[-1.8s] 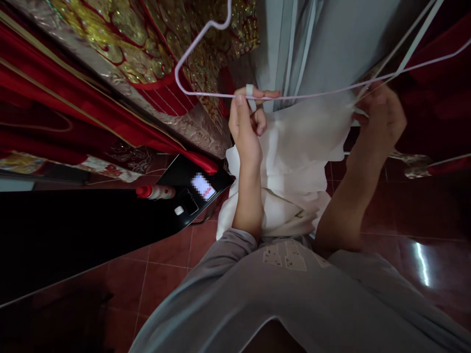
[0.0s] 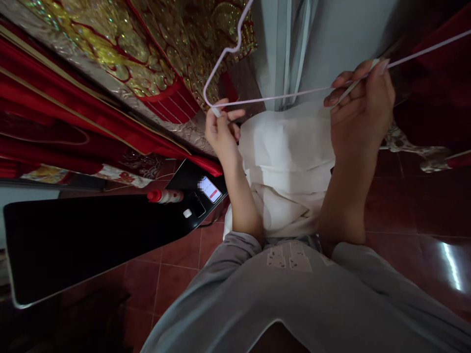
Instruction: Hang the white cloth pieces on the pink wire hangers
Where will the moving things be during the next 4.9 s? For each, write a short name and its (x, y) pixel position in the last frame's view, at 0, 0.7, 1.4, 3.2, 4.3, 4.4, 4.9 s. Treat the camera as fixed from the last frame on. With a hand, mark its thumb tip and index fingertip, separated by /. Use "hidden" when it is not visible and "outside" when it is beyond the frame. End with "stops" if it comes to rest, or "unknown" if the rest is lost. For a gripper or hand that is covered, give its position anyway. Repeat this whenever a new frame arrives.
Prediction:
pink wire hanger: (320, 90) (321, 92) (321, 91) (314, 90) (317, 94) (318, 93) (302, 97)
left hand: (218, 108)/(228, 105) (210, 65)/(212, 54) (158, 49)/(186, 49) (228, 96)/(231, 92) (200, 65)/(227, 47) (152, 63)/(180, 32) (239, 103)/(253, 95)
right hand: (397, 55)/(356, 83) (383, 60)/(346, 85) (382, 61)/(345, 87) unknown

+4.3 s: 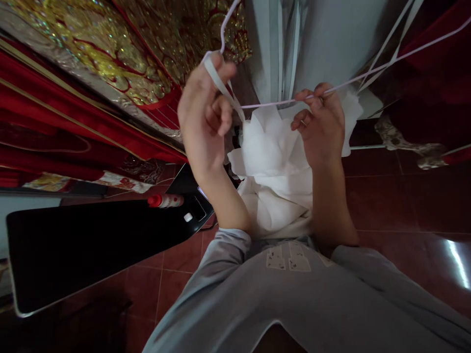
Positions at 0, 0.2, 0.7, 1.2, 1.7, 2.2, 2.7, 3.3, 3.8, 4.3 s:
pink wire hanger: (309, 97) (310, 96) (295, 101) (298, 94) (296, 95) (296, 98) (294, 97) (307, 94) stops
white strappy garment: (278, 172) (276, 171) (281, 174) (287, 168) (287, 167) (287, 166) (288, 169) (281, 172) stops
left hand: (195, 74)/(221, 58) (150, 73)/(176, 45) (235, 108)/(248, 100) (238, 105)/(251, 105) (236, 105)/(251, 107) (235, 105)/(248, 108) (236, 105)/(249, 106) (222, 114)/(220, 102) (225, 95)/(209, 74) (196, 62)/(190, 86)
right hand: (317, 101)/(314, 99) (316, 103)/(313, 100) (311, 106)/(309, 100) (359, 95)/(372, 76) (362, 88)/(357, 97) unknown

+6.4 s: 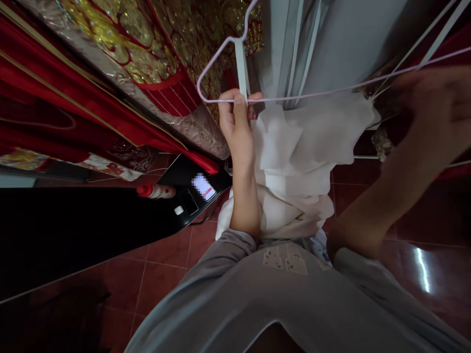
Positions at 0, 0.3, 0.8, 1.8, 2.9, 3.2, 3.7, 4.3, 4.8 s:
pink wire hanger: (324, 94) (321, 92) (317, 101) (299, 99) (311, 96) (311, 97) (313, 99) (314, 97) (326, 99)
white strappy garment: (294, 169) (289, 171) (281, 175) (280, 174) (289, 170) stops
left hand: (238, 98)/(243, 102) (240, 99)/(249, 100) (241, 102)/(250, 106) (239, 96)/(249, 97) (246, 100)/(257, 101) (245, 99)/(256, 102) (243, 100)/(253, 103) (246, 99)/(257, 102) (240, 109)/(240, 94)

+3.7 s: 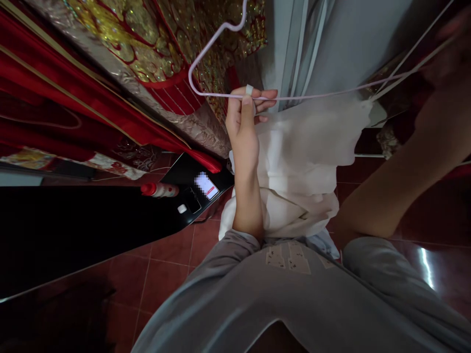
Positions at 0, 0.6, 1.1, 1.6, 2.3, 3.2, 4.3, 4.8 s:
pink wire hanger: (320, 95) (321, 94) (333, 95) (333, 96) (331, 96) (326, 96) (325, 88) (320, 90)
left hand: (248, 97)/(258, 100) (251, 96)/(262, 99) (245, 106)/(245, 91) (211, 105)/(204, 92) (206, 68)/(190, 66) (223, 67)/(225, 47) (239, 89)/(235, 93) (234, 91)/(233, 94)

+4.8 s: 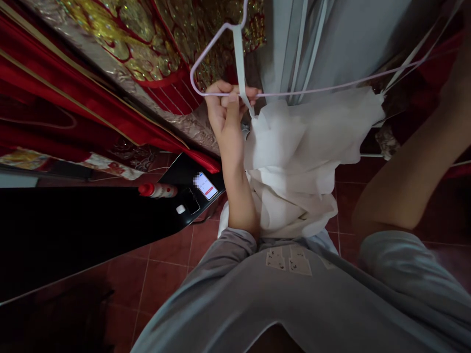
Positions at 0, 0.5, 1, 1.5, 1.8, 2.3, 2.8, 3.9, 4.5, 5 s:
pink wire hanger: (320, 90) (323, 92) (328, 93) (328, 98) (330, 100) (325, 99) (331, 92) (324, 90) (327, 94) (328, 97)
white strappy garment: (296, 165) (294, 168) (290, 173) (289, 173) (288, 172) (287, 174) (297, 169) (296, 170) (288, 173) (285, 172)
left hand: (233, 91)/(231, 94) (237, 96)/(236, 97) (242, 98)/(241, 102) (260, 107)/(263, 119) (163, 32)/(212, 2) (230, 99)/(250, 87) (236, 92)/(257, 98) (230, 87)/(247, 91) (239, 92)/(252, 92) (205, 91)/(202, 74)

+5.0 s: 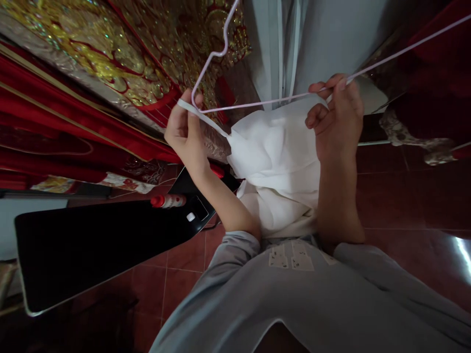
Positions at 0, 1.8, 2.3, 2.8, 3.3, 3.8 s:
pink wire hanger: (309, 94) (304, 87) (303, 88) (303, 87) (311, 92) (307, 95)
white strappy garment: (278, 172) (289, 165) (291, 164) (289, 167) (284, 170) (279, 173)
left hand: (194, 106)/(189, 92) (207, 102)/(222, 109) (207, 101)/(219, 108) (211, 100)/(225, 109) (221, 106)/(233, 112) (233, 113)/(244, 115)

